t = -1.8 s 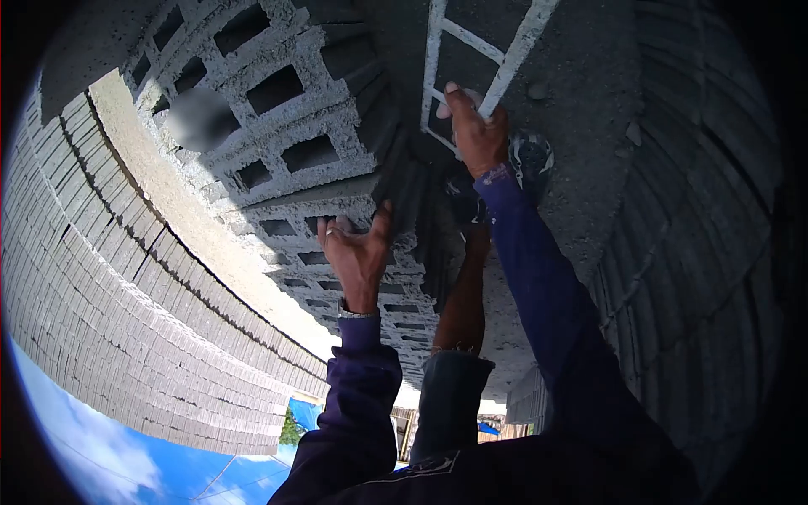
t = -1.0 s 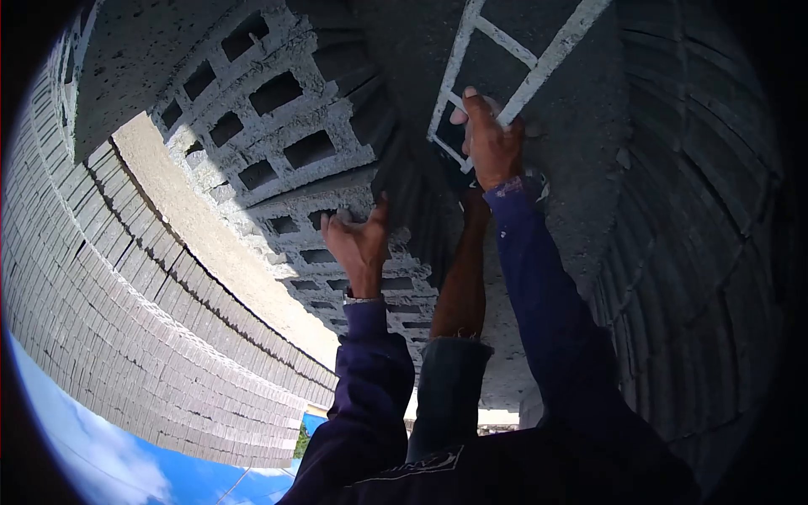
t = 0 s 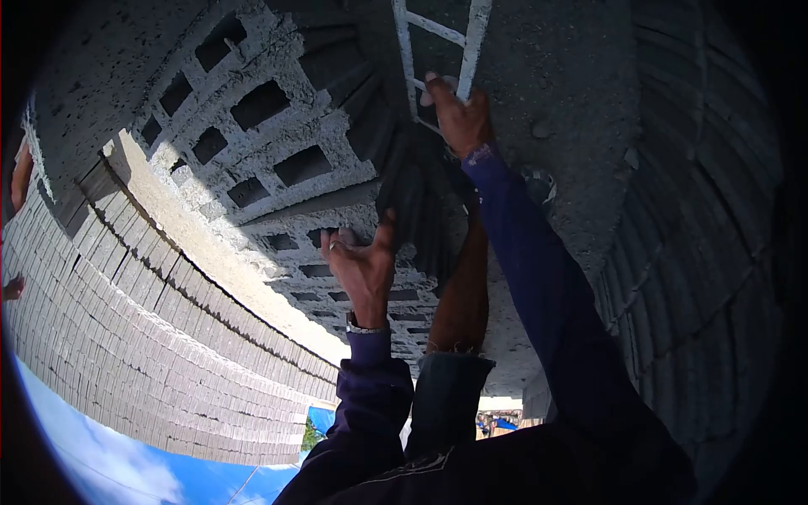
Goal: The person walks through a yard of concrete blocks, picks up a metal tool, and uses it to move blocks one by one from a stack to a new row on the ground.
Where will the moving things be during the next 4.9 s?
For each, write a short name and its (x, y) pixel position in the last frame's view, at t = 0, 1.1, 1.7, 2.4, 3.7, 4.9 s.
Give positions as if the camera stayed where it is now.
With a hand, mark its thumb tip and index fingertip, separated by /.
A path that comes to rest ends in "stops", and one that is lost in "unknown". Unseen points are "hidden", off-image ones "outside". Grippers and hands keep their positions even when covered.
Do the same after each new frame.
ladder-shaped metal tool: (438, 35) outside outside outside outside outside
gray hollow concrete block: (318, 232) (271, 182) (272, 182) hidden hidden hidden
left hand: (393, 215)/(363, 232) (347, 156)/(325, 190) (352, 152)/(325, 172) (311, 92)/(267, 106) (323, 87)/(290, 104) (271, 6)/(246, 52)
right hand: (430, 80)/(430, 104) (413, 2)/(405, 30) (388, 18)/(390, 49) outside outside outside

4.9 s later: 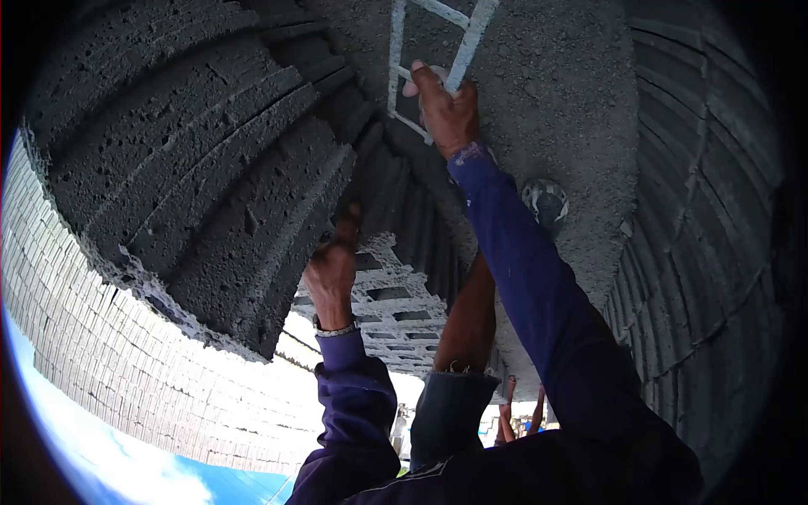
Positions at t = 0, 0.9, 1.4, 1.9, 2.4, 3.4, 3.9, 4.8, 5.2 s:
ladder-shaped metal tool: (438, 23) (642, 496) outside (561, 443) (581, 444) (581, 483) (565, 463) (622, 377) hidden
left hand: (351, 207)/(336, 236) (380, 438)/(384, 431) outside outside outside outside unknown
right hand: (417, 66)/(412, 91) outside/(622, 484) outside/(560, 497) (531, 454)/(528, 444) (549, 460)/(549, 449) (545, 499)/(545, 487) (530, 479)/(528, 465) (610, 409)/(613, 405) outside

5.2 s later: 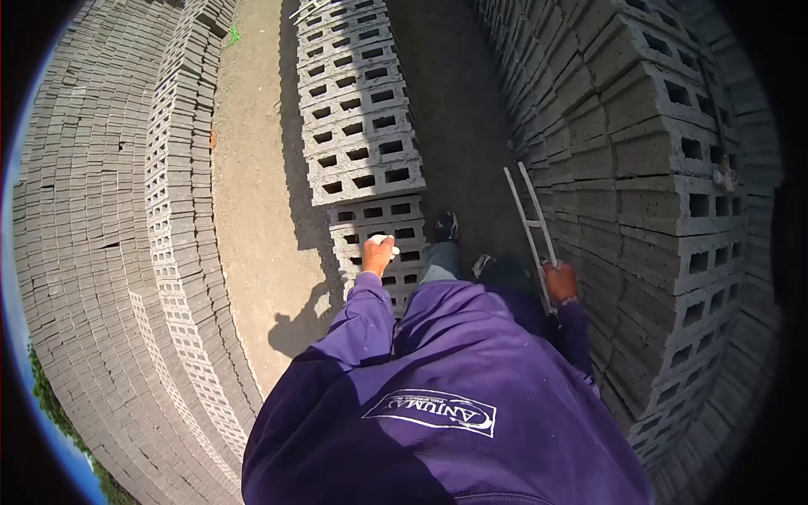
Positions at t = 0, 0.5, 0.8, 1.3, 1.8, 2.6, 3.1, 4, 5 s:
ladder-shaped metal tool: (534, 225) (463, 142) (459, 140) (466, 144) (466, 127) (302, 116) (305, 127) (428, 88) (438, 137)
gray hollow concrete block: (364, 184) (364, 184) (364, 184) (363, 190) (380, 194) (363, 185) (363, 184) (365, 187) (381, 196)
left hand: (392, 237)/(393, 241) (402, 188)/(393, 190) (420, 170)/(404, 173) (424, 169)/(408, 179) (424, 172)/(409, 181) (419, 173)/(409, 176) (416, 174)/(410, 176) (421, 176)/(411, 180) (424, 177)/(409, 185)
right hand: (545, 265)/(549, 273) (473, 166)/(479, 185) (462, 162)/(465, 177) (467, 164)/(465, 175) (457, 144)/(453, 156) (300, 123)/(308, 136) (307, 136)/(315, 147) (415, 114)/(417, 129) (440, 146)/(437, 156)

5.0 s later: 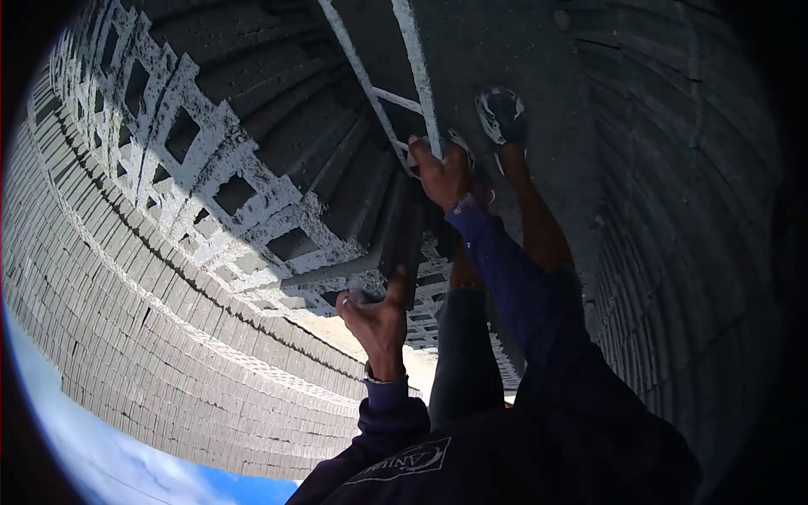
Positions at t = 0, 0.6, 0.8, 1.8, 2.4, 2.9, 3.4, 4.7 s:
ladder-shaped metal tool: (398, 101) (444, 74) (445, 82) outside hidden (101, 331) hidden outside
gray hollow concrete block: (338, 293) (333, 299) (332, 297) (298, 300) stops
gray hollow concrete block: (259, 259) (259, 259) (259, 259) (253, 263) (246, 268) (239, 276) (248, 276) (280, 264)
left hand: (401, 269)/(378, 281) (401, 281)/(359, 288) (400, 276)/(362, 284) (349, 208)/(314, 236) (327, 223)/(309, 236) (315, 241)/(299, 242) (337, 238)/(318, 245) (345, 240)/(309, 247)
right hand: (414, 138)/(415, 156) (431, 124)/(431, 155) (430, 130)/(431, 160) (438, 92)/(444, 149) (57, 241)/(113, 264) (129, 349)/(147, 331) (87, 338)/(130, 332) (361, 42)/(370, 84)

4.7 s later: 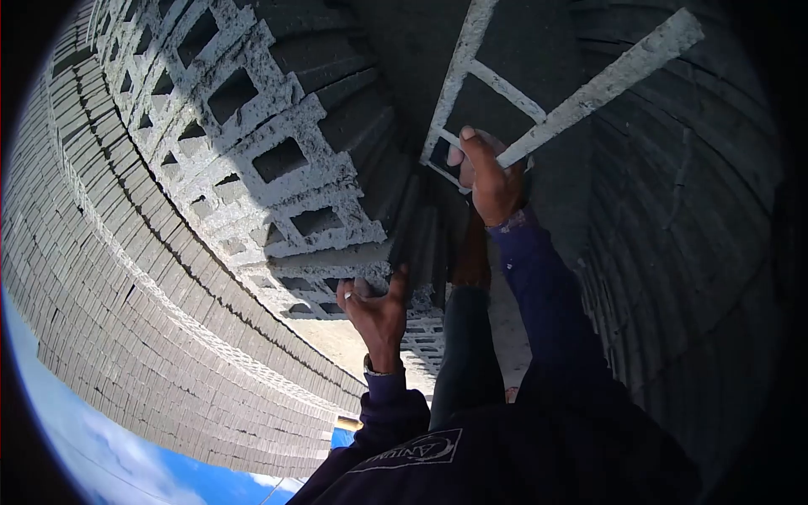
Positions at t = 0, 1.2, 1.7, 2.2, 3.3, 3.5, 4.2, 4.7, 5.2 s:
ladder-shaped metal tool: (506, 91) hidden (152, 259) hidden (496, 2) outside outside outside outside
gray hollow concrete block: (328, 278) (303, 280) stops
gray hollow concrete block: (270, 234) (269, 232) (266, 242) (270, 238) (296, 245) (298, 243) (270, 239) stops
gray hollow concrete block: (232, 189) (232, 189) (232, 189) (232, 189) (232, 189) (232, 189) (232, 189) (233, 189) (279, 187)
left hand: (404, 270)/(363, 269) (367, 204)/(346, 219) (351, 224)/(339, 227) (375, 216)/(351, 226) (367, 219)/(336, 229) (371, 218)/(339, 226) (374, 230)/(330, 223) (339, 121)/(313, 160) (341, 132)/(309, 168)
right hand: (461, 135)/(455, 164) (109, 269)/(179, 285) (168, 273)/(199, 262) (164, 236)/(225, 251) (465, 53)/(454, 90) (471, 39)/(458, 79) (516, 43)/(505, 78) (501, 37)/(495, 78) outside

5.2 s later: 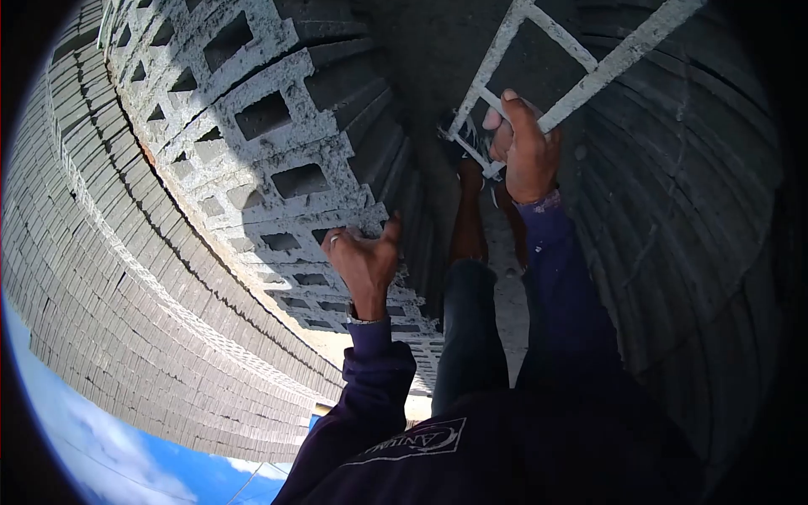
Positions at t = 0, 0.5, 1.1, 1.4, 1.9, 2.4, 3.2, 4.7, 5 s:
ladder-shaped metal tool: (559, 42) (541, 37) (495, 60) (491, 57) outside (57, 360) (126, 254) (428, 19) outside
gray hollow concrete block: (322, 237) (322, 246) (319, 252) (320, 247) (309, 265) (309, 265) (309, 265) hidden hidden
gray hollow concrete block: (250, 199) (250, 199) (250, 199) (250, 199) (250, 199) (286, 243) (286, 241) (284, 217) (252, 203)
left hand: (392, 220)/(361, 240) (393, 235)/(359, 245) (387, 240)/(348, 246) (395, 235)/(367, 245) (337, 177)/(307, 187) (351, 172)/(331, 182) (334, 176)/(323, 173) (352, 199)/(318, 201) (359, 183)/(321, 188)
right hand: (513, 98)/(498, 130) (490, 88)/(479, 122) (448, 104)/(444, 133) (464, 103)/(460, 131) (481, 80)/(472, 132) unknown

